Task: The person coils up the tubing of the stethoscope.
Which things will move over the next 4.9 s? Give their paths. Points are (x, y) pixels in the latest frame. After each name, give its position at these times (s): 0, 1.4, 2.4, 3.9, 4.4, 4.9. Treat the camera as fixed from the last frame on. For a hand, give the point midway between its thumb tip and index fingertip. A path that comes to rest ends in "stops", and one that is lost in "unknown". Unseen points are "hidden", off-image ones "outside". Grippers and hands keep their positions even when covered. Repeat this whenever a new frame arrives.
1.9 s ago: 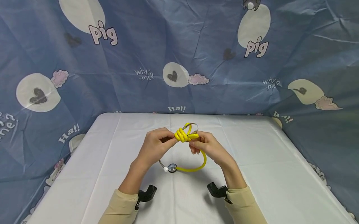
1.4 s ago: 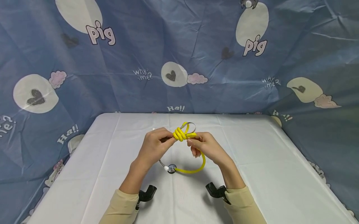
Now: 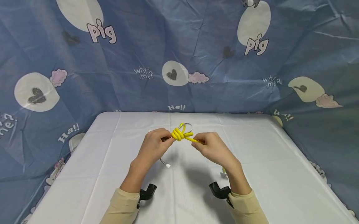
yellow stethoscope: (178, 134) (193, 152) (201, 159) (191, 136) (191, 135) (175, 126)
left hand: (170, 140) (183, 157) (191, 163) (183, 143) (182, 142) (168, 132)
right hand: (189, 146) (192, 145) (198, 149) (192, 138) (193, 138) (186, 139)

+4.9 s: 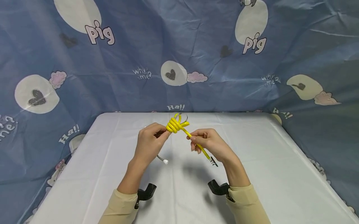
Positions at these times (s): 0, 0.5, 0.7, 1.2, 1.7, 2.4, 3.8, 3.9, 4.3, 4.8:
yellow stethoscope: (174, 126) (174, 127) (175, 127) (177, 129) (178, 130) (179, 129) (180, 129) (180, 128) (182, 130) (185, 131)
left hand: (167, 132) (167, 134) (167, 135) (169, 136) (171, 138) (171, 137) (171, 136) (171, 135) (173, 137) (175, 138)
right hand: (185, 139) (189, 136) (189, 138) (186, 141) (186, 138) (187, 135) (190, 132) (189, 132) (189, 135) (191, 136)

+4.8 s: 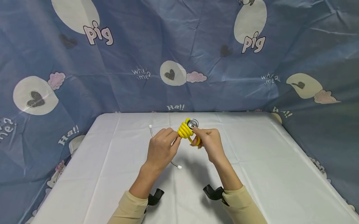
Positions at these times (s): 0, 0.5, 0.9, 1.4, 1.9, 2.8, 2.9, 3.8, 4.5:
yellow stethoscope: (185, 131) (184, 131) (185, 131) (187, 133) (190, 135) (187, 139) (187, 139) (185, 146) (183, 151)
left hand: (175, 138) (175, 137) (176, 137) (177, 140) (179, 142) (179, 145) (179, 145) (176, 149) (174, 154)
right hand: (191, 136) (189, 135) (192, 135) (192, 127) (193, 127) (190, 132) (190, 132) (187, 140) (186, 145)

